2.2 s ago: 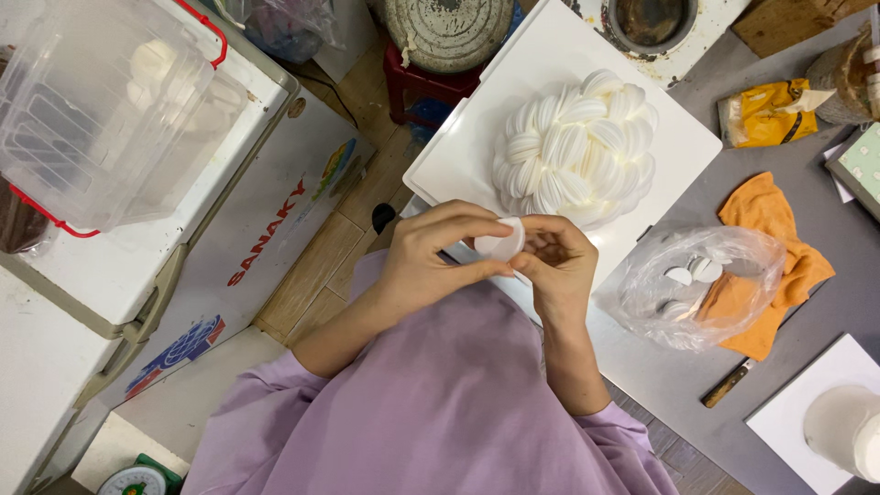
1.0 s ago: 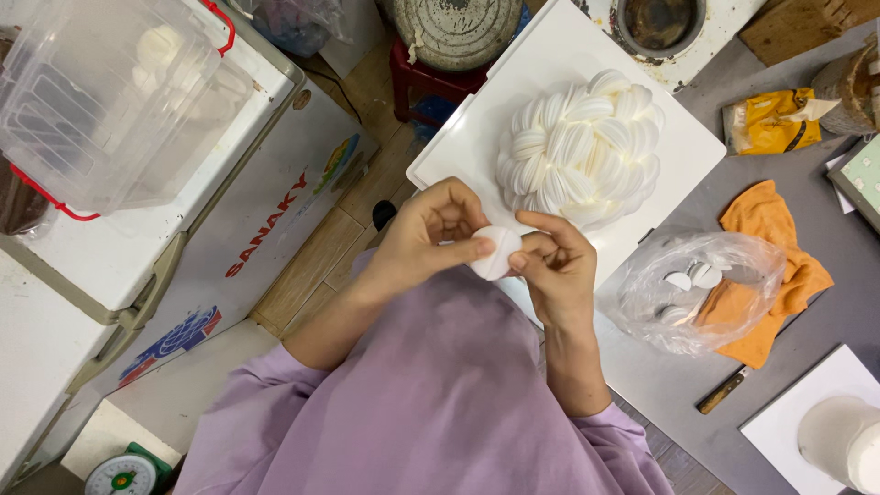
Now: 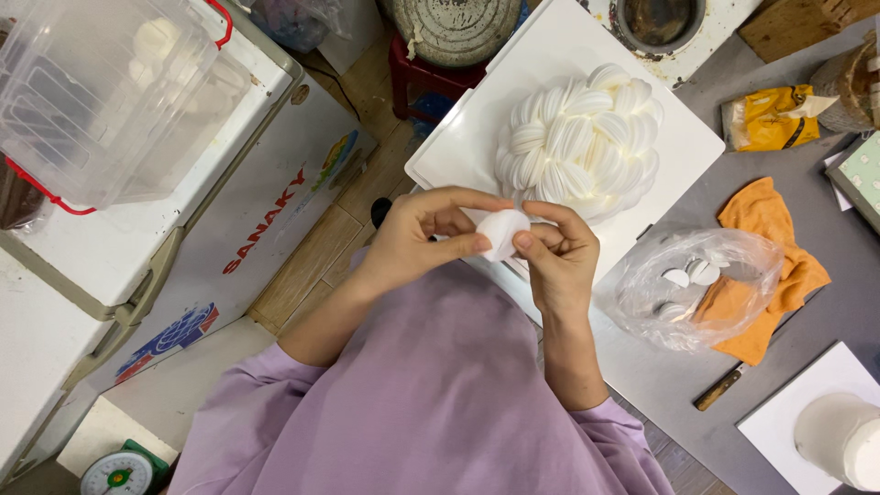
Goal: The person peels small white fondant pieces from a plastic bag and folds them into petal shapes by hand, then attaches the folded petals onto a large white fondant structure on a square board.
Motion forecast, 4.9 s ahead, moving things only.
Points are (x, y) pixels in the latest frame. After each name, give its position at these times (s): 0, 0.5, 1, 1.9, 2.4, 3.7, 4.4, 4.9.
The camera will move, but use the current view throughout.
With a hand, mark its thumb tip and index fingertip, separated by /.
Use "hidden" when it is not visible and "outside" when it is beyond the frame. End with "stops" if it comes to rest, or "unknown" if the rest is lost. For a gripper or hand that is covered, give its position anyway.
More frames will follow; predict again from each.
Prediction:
square white board with fondant petal structure: (569, 147) (569, 147) (569, 147) (569, 147) (569, 147) (572, 113) (582, 144) (585, 130)
left hand: (487, 243)/(498, 204) (504, 276)/(517, 225) (500, 260)/(503, 218) (422, 217)/(427, 209) (486, 221)/(490, 195) (258, 245)/(266, 239) (246, 226)/(255, 218) (238, 218)/(248, 208)
right hand: (521, 233)/(528, 207) (509, 249)/(520, 204) (516, 249)/(527, 206) (540, 248)/(538, 240) (486, 271)/(482, 262) (536, 205)/(524, 201) (519, 234)/(526, 218) (494, 211)/(502, 195)

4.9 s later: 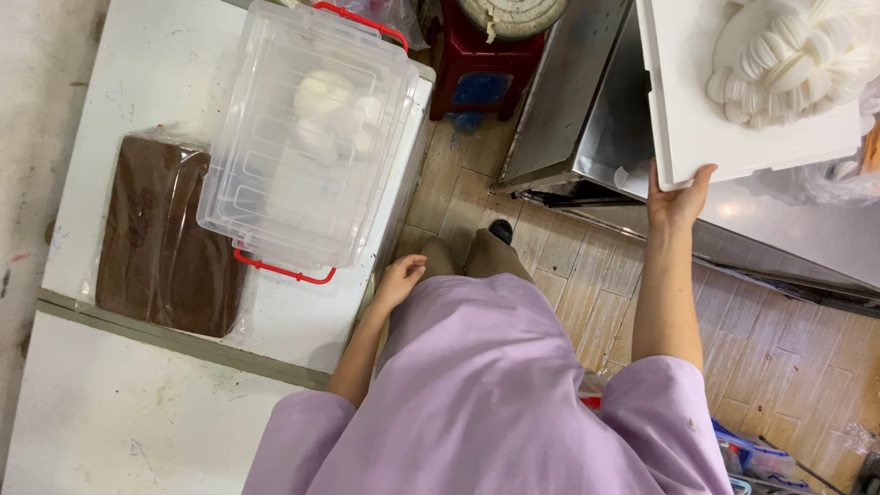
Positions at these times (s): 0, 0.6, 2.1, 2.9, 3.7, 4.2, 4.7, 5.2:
small white fondant piece: hidden hidden hidden hidden (868, 171) outside outside outside
left hand: (428, 263)/(429, 251) (422, 252)/(426, 242) (544, 238)/(545, 227) (824, 261)/(815, 241) (848, 235)/(845, 213) outside outside outside
right hand: (726, 158)/(702, 145) (592, 193)/(646, 177) (671, 209)/(668, 192) (845, 159)/(868, 140) (855, 172)/(870, 163) outside outside outside

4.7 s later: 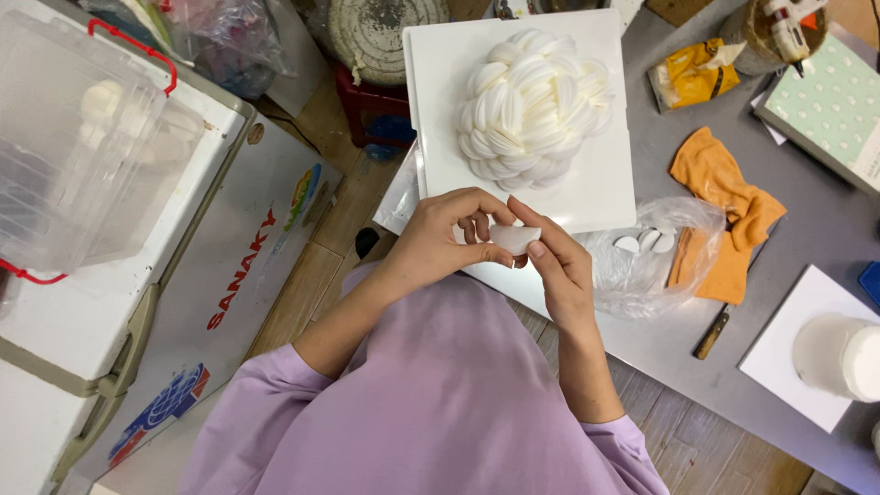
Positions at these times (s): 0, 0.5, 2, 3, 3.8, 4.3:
small white fondant piece: (513, 239) (510, 244) (484, 225) (478, 190) (478, 205) (468, 212)
left hand: (512, 260)/(509, 224) (498, 240)/(499, 230) (476, 217)/(466, 179) (471, 191)/(457, 185) (471, 214)/(474, 186) (467, 216)/(473, 192)
right hand: (529, 243)/(518, 205) (523, 250)/(508, 228) (498, 236)/(567, 172) (482, 212)/(529, 164) (479, 230)/(520, 160) (484, 222)/(508, 176)

